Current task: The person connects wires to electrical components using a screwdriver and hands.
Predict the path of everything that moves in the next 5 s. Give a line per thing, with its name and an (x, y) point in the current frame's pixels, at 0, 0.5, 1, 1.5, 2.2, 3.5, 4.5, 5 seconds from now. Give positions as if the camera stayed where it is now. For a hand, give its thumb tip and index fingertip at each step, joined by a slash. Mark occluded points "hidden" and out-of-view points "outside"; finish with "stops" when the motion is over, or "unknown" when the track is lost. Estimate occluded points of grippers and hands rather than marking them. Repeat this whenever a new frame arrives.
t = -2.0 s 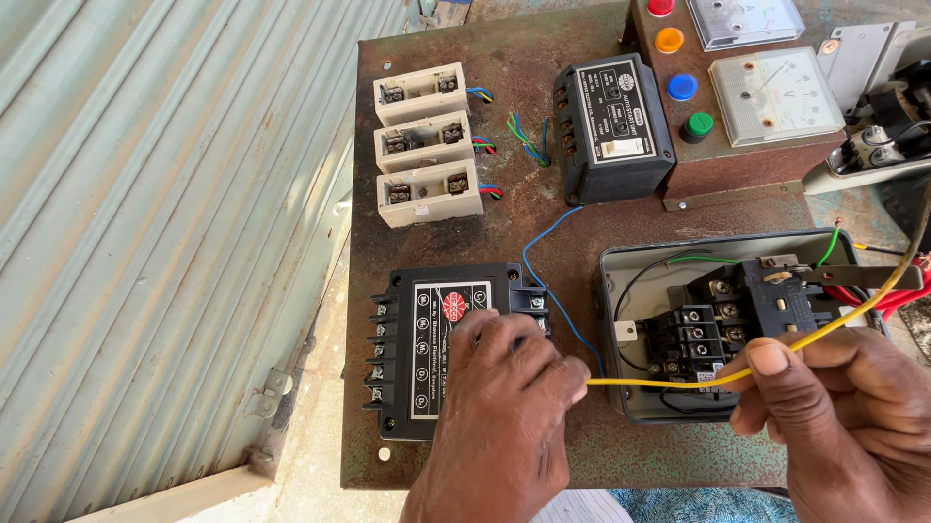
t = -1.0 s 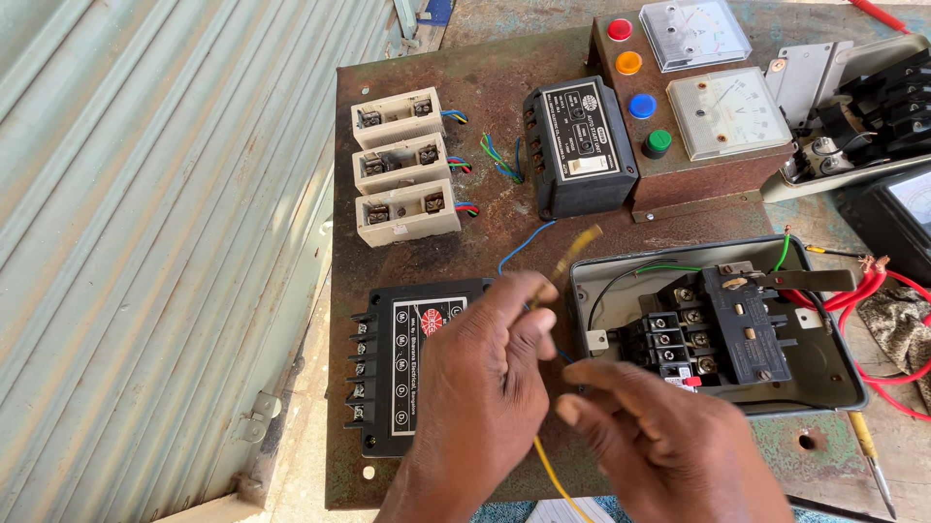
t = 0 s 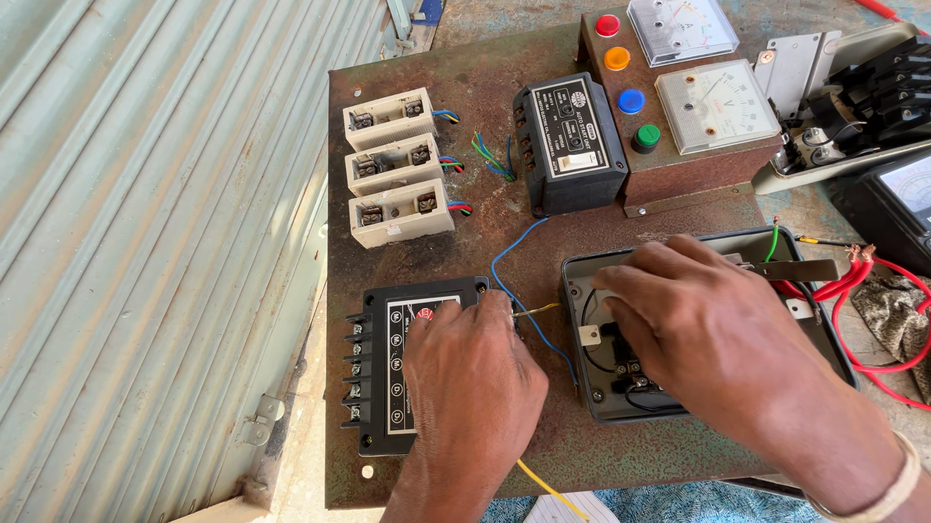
yellow wire: (524, 314) (539, 310) (547, 313) (586, 293) (598, 282) (605, 292) (588, 295) (586, 291)
green-handled screwdriver: (848, 425) (848, 425) (848, 425) (848, 425) (848, 425) (886, 419) (623, 405) (625, 391)
left hand: (510, 338)/(503, 326) (523, 331)/(522, 307) (533, 334)/(531, 314) (514, 398)/(533, 368) (567, 438)/(533, 383) (549, 377)/(548, 377) (528, 422)/(562, 384) (533, 406)/(533, 379)
right hand: (617, 310)/(607, 281) (616, 317)/(605, 309) (606, 303)/(613, 287) (714, 237)/(734, 250) (774, 252)/(784, 244) (804, 359)/(806, 337) (610, 429)/(578, 342) (608, 420)/(590, 362)

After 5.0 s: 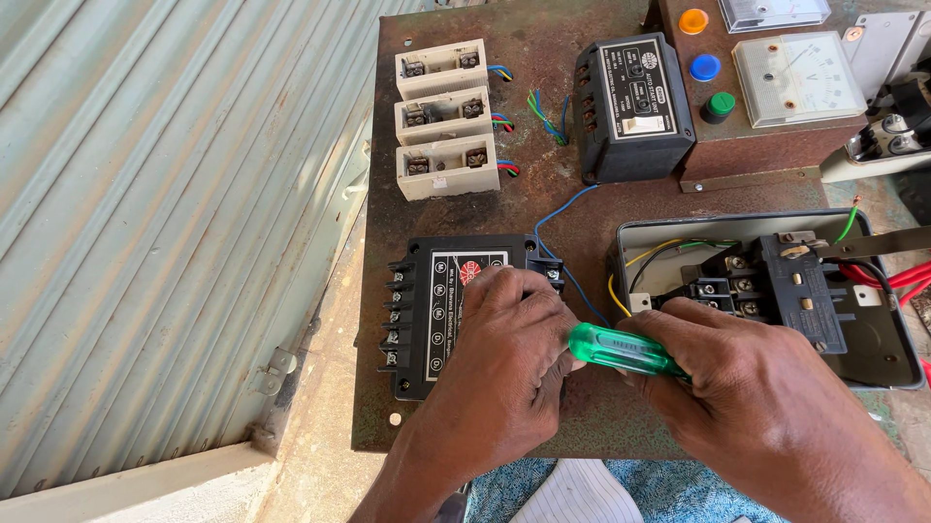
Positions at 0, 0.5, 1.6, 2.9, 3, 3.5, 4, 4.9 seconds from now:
yellow wire: (640, 257) (637, 255) (638, 250) (641, 251) (640, 252) (604, 333) stops
green-handled screwdriver: (669, 362) (664, 366) (633, 350) (633, 352) (633, 349) (659, 283) (575, 281) (611, 337)
left hand: (575, 366)/(580, 339) (559, 372)/(578, 359) (530, 364)/(566, 334) (528, 358)/(568, 333) (525, 359)/(565, 334) (568, 354)/(575, 295) (576, 336)/(580, 298) (590, 353)/(595, 334)
right hand: (649, 390)/(632, 332) (660, 389)/(630, 325) (639, 365)/(615, 325) (639, 369)/(612, 325) (639, 365)/(609, 322) (633, 258)/(608, 221) (545, 286)/(510, 264) (697, 221)/(564, 343)

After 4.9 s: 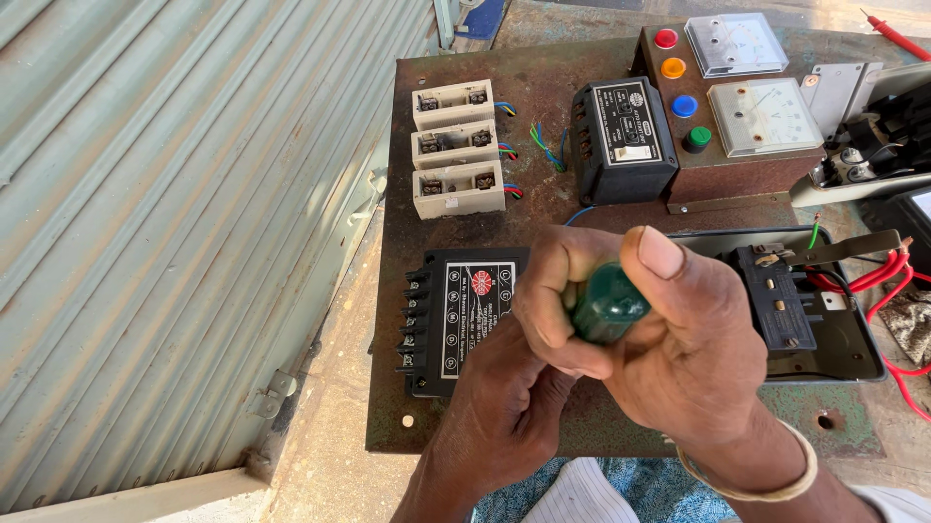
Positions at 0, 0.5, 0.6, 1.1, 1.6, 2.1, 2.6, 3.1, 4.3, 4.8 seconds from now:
yellow wire: (595, 323) (595, 323) (595, 323) (595, 323) (631, 259) (630, 265) (628, 265) (625, 263) (626, 267) (608, 323)
green-handled screwdriver: (599, 311) (580, 304) (577, 301) (582, 301) (537, 297) (532, 298) (531, 299) (530, 299) (552, 304) (586, 313)
left hand: (584, 352)/(588, 333) (572, 332)/(561, 331) (572, 342)/(563, 324) (577, 344)/(560, 327) (578, 337)/(556, 332) (576, 338)/(558, 330) (574, 338)/(556, 330) (573, 338)/(558, 331) (580, 344)/(561, 331) (579, 355)/(576, 336)
right hand: (667, 217)/(561, 331) (546, 337)/(553, 286) (551, 338)/(555, 284) (554, 349)/(551, 296) (590, 378)/(580, 331) (613, 384)/(578, 350) (607, 377)/(581, 351) (595, 372)/(575, 336) (596, 375)/(583, 345) (623, 366)/(613, 293)

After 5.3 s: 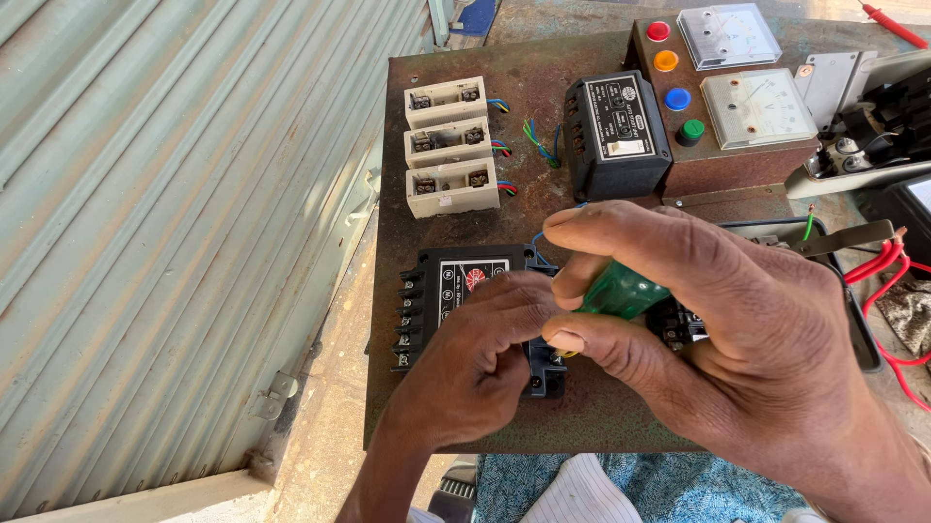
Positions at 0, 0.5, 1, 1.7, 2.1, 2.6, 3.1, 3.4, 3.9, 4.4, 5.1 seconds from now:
green-handled screwdriver: (605, 301) (605, 299) (607, 311) (619, 293) (606, 306) (615, 300) (594, 291) (576, 299) (567, 274) (529, 271) (558, 260)
left hand: (509, 366)/(574, 322) (548, 346)/(585, 338) (535, 359)/(580, 358) (547, 354)/(570, 356) (548, 353)/(587, 346) (549, 355)/(572, 358) (550, 357)/(565, 360) (544, 336)/(590, 315) (559, 355)/(576, 329) (577, 348)/(585, 337) (578, 343)/(587, 324)
right hand: (568, 342)/(571, 210) (585, 337)/(581, 202) (622, 335)/(606, 209) (599, 319)/(608, 192) (570, 325)/(598, 216) (612, 337)/(591, 213) (578, 309)/(597, 198) (558, 336)/(548, 241) (560, 269)/(562, 341) (472, 225)/(513, 284) (559, 297)/(607, 335)

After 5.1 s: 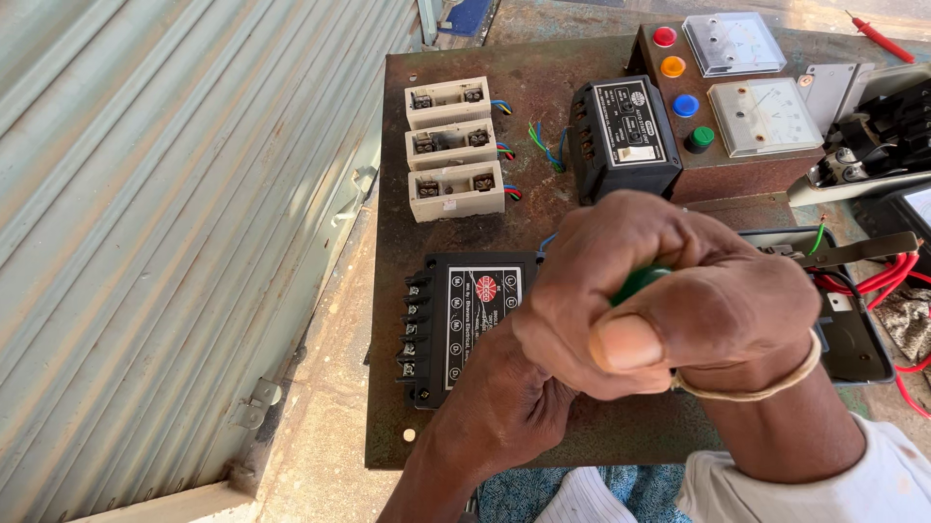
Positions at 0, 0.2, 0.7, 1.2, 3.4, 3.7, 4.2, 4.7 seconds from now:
green-handled screwdriver: (628, 291) (628, 291) (626, 294) (625, 296) (846, 434) (857, 453) (870, 470) (833, 408)
blue wire: (543, 247) (543, 247) (543, 247) (543, 247) (543, 247) (667, 239) (686, 276) (733, 251)
left hand: (597, 365)/(607, 345) (607, 373)/(610, 352) (612, 371)/(620, 345) (595, 369)/(596, 349) (602, 415)/(597, 379) (584, 351)/(606, 312) (555, 298)/(572, 270) (545, 303)/(564, 282)
right hand: (656, 340)/(671, 371) (586, 284)/(624, 379) (572, 320)/(647, 356) (613, 365)/(678, 382) outside outside outside (740, 379)/(761, 302)

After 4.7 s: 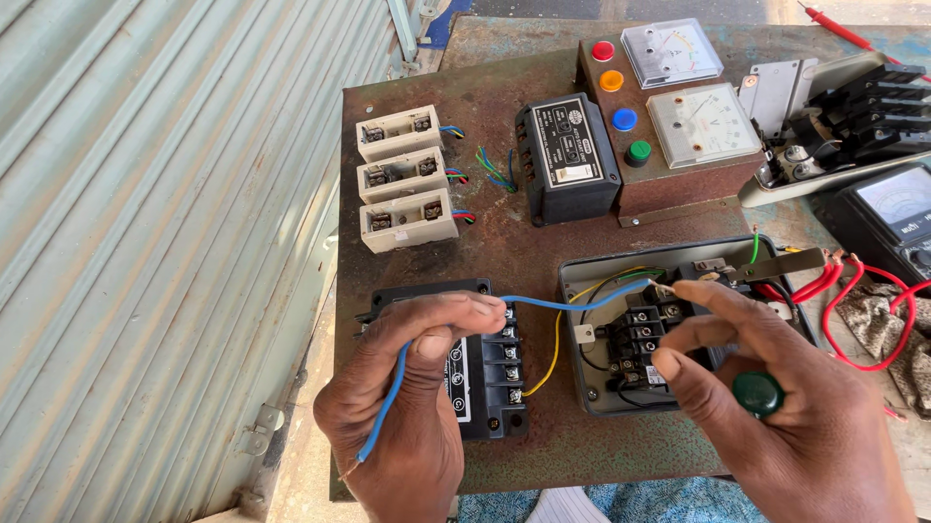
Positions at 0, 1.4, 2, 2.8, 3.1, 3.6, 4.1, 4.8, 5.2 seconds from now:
green-handled screwdriver: (756, 394) (817, 373) (759, 491) (762, 451) (765, 452) (788, 468) (909, 498) (880, 509) outside
blue wire: (502, 301) (583, 309) (577, 346) (502, 324) (489, 331) (498, 334) (537, 343) (568, 347) (569, 351)
left hand: (439, 328)/(459, 306) (542, 358)/(565, 308) (567, 365)/(560, 288) (603, 395)/(585, 351) (594, 392)/(584, 362) (632, 408)/(616, 383) (672, 440)/(652, 403) (682, 485)/(688, 429) (689, 489)/(670, 446)
right hand: (671, 371)/(692, 293) (731, 338)/(744, 325) (637, 464)/(667, 390) (670, 381)/(689, 358) (658, 396)/(690, 352) (687, 381)/(698, 377) (771, 427)/(771, 387) (774, 482)/(777, 474) (761, 483)/(774, 429)

